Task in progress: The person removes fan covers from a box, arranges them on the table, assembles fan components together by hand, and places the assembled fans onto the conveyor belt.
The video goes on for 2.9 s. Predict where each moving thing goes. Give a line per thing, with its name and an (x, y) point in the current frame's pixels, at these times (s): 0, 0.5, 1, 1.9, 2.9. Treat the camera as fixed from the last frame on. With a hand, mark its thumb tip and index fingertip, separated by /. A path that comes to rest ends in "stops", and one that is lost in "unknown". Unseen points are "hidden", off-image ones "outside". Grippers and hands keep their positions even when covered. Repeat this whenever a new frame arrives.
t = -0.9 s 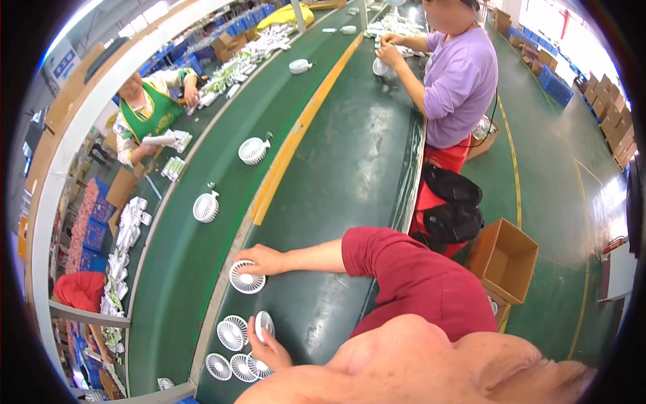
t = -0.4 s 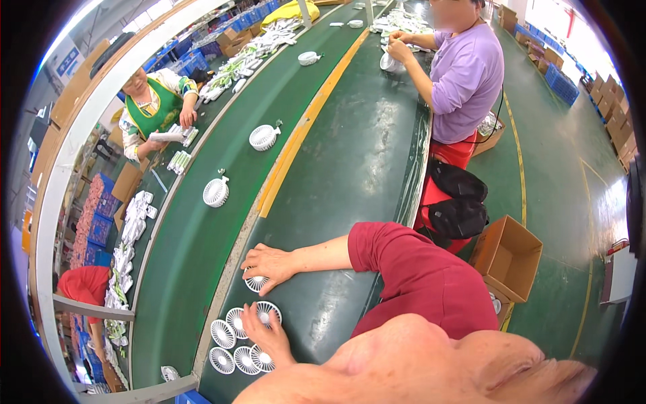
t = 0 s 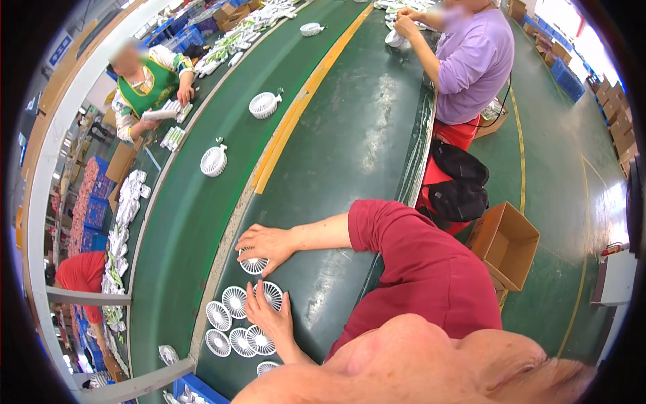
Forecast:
white round fan cover: (254, 259) (251, 248) (261, 243) (256, 195) (259, 193)
white round fan cover: (266, 297) (234, 297) (238, 296) (238, 296) hidden
left hand: (284, 296)/(257, 283) (259, 298)/(229, 295) (209, 367)/(203, 364) (313, 359)/(259, 299) (225, 296)/(219, 287)
right hand: (265, 276)/(239, 260) (264, 262)/(237, 251) (273, 255)/(245, 248) (255, 213)/(246, 186) (258, 214)/(245, 188)

